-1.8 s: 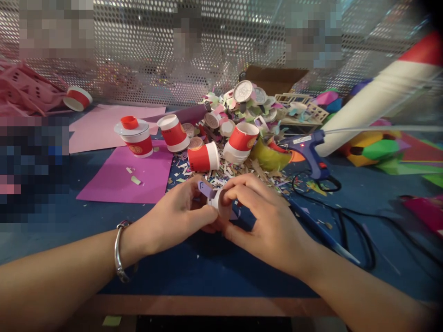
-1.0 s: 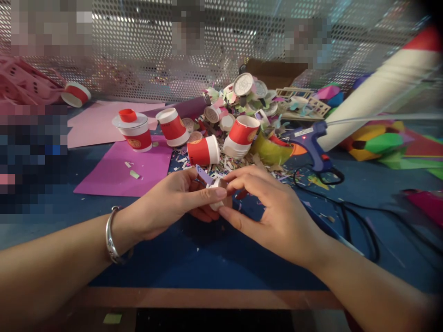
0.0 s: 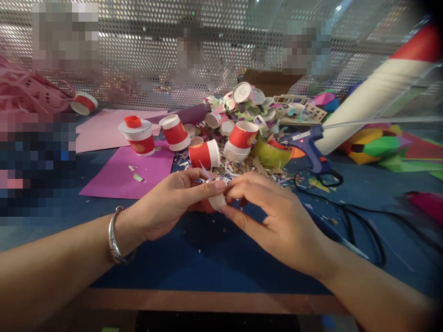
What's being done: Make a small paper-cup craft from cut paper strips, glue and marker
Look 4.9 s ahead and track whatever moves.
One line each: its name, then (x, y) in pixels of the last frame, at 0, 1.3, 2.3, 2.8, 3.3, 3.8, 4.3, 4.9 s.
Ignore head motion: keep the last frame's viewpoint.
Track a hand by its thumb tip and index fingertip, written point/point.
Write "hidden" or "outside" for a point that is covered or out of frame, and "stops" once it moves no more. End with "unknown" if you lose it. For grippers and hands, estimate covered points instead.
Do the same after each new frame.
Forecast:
white paper-cup base craft with purple strip: (217, 195) (219, 192) (217, 191) (220, 196) (219, 196) (224, 194) (228, 203) (225, 207)
left hand: (231, 182)/(221, 193) (227, 187)/(225, 188) (231, 201)/(228, 186) (232, 214)/(227, 191) (234, 217)/(233, 189) (224, 201)/(224, 176) (221, 212)/(221, 199) (232, 223)/(221, 205)
right hand: (228, 206)/(227, 210) (229, 205)/(233, 213) (225, 208)/(227, 215) (224, 220)/(229, 225) (230, 218)/(229, 221) (240, 192)/(242, 190) (236, 194)/(236, 189) (231, 201)/(235, 201)

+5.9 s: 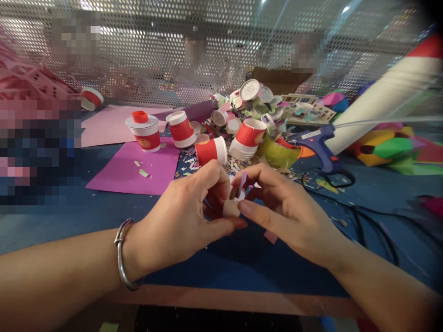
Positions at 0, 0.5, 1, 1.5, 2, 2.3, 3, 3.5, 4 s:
white paper-cup base craft with purple strip: (233, 204) (237, 207) (235, 203) (236, 192) (234, 188) (232, 190) (231, 190) (228, 186) (230, 193)
left hand: (243, 224)/(221, 202) (235, 217)/(222, 212) (241, 214)/(228, 203) (246, 210)/(227, 181) (248, 204)/(223, 178) (242, 206)/(224, 201) (240, 203)/(223, 205) (229, 203)/(216, 203) (238, 209)/(225, 209)
right hand: (236, 204)/(237, 190) (235, 203)/(237, 195) (235, 199)/(238, 186) (237, 195)/(237, 180) (237, 194)/(236, 178) (234, 192)/(234, 179) (233, 196)/(231, 180) (233, 193)/(229, 178) (232, 199)/(234, 179)

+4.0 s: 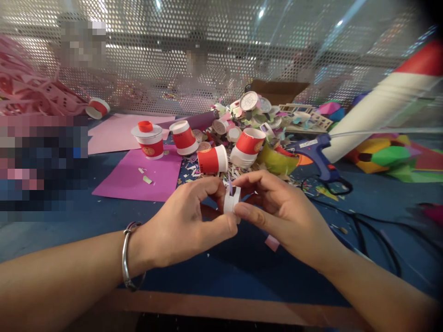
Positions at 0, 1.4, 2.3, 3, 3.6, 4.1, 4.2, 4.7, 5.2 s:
white paper-cup base craft with purple strip: (231, 200) (218, 168) (224, 178) (226, 188) (233, 194) (235, 201) (237, 205) (237, 212) (232, 206)
left hand: (239, 216)/(227, 216) (214, 170)/(212, 166) (227, 179)/(225, 174) (240, 188)/(229, 186) (233, 198)/(232, 186) (239, 196)/(237, 194) (242, 196)/(239, 198) (242, 201)/(243, 207) (243, 208)/(241, 203)
right hand: (233, 206)/(234, 186) (240, 195)/(244, 208) (241, 194)/(249, 207) (237, 203)/(239, 203) (245, 208)/(247, 215) (247, 216)/(254, 226) (247, 220)/(254, 229) (248, 227)/(256, 236) (240, 230)/(247, 234)

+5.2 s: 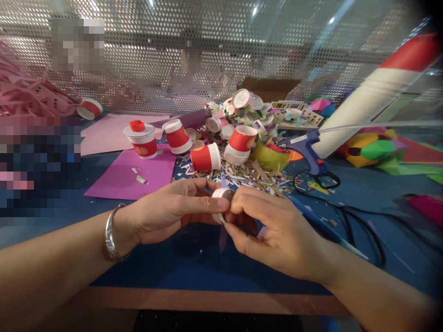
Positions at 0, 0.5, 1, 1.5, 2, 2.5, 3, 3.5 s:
white paper-cup base craft with purple strip: (222, 202) (225, 196) (224, 195) (221, 196) (213, 180) (208, 175) (205, 171) (205, 170)
left hand: (231, 203)/(230, 198) (228, 205)/(224, 207) (230, 201)/(233, 199) (233, 190)/(228, 188) (219, 172)/(222, 177) (213, 169)/(212, 168) (209, 168)/(210, 164) (207, 166)/(209, 164)
right hand: (231, 225)/(236, 229) (243, 198)/(245, 197) (241, 197)/(241, 191) (235, 195)/(237, 192) (231, 194)/(240, 211) (230, 196)/(238, 211) (243, 187)/(248, 199) (242, 187)/(246, 199)

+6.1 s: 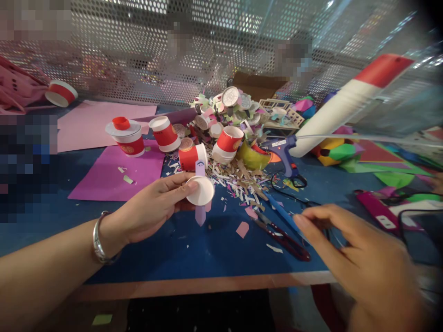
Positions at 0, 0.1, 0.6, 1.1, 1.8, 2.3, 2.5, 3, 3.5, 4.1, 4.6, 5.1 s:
white paper-cup base craft with purple strip: (201, 190) (200, 190) (197, 184) (196, 180) (202, 182) (201, 185) (201, 185) (201, 185) (200, 186) (200, 186) (200, 181) (198, 175)
blue hot glue gun: (283, 148) (283, 148) (283, 148) (287, 149) (313, 145) (275, 174) (276, 176) (272, 179) (271, 179) (270, 180) (272, 178) (273, 178)
left hand: (202, 180)/(211, 183) (201, 179)/(211, 185) (202, 182)/(203, 174) (193, 171)/(199, 176) (197, 179)/(200, 177) (197, 180)/(203, 179) (198, 179)/(204, 181) (199, 179)/(204, 181) (198, 179)/(204, 180) (198, 181)/(202, 180) (197, 176)/(201, 174) (194, 173)/(198, 171)

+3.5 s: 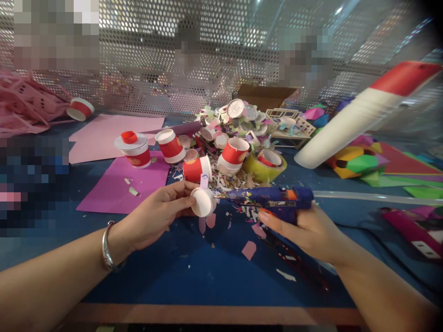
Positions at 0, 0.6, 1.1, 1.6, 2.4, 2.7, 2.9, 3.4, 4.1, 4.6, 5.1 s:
white paper-cup base craft with purple strip: (203, 201) (203, 201) (203, 196) (201, 189) stops
left hand: (201, 194)/(207, 195) (200, 196)/(205, 195) (200, 192)/(204, 188) (197, 188)/(201, 185) (197, 188)/(200, 188) stops
right hand: (261, 215)/(267, 227) (260, 214)/(268, 226) (262, 212)/(266, 223) (260, 213)/(262, 226) (260, 214)/(264, 228) (261, 213)/(265, 227) (261, 213)/(260, 220) (262, 211)/(255, 211) (260, 210)/(252, 205) (261, 211)/(255, 206) (260, 209)/(259, 214)

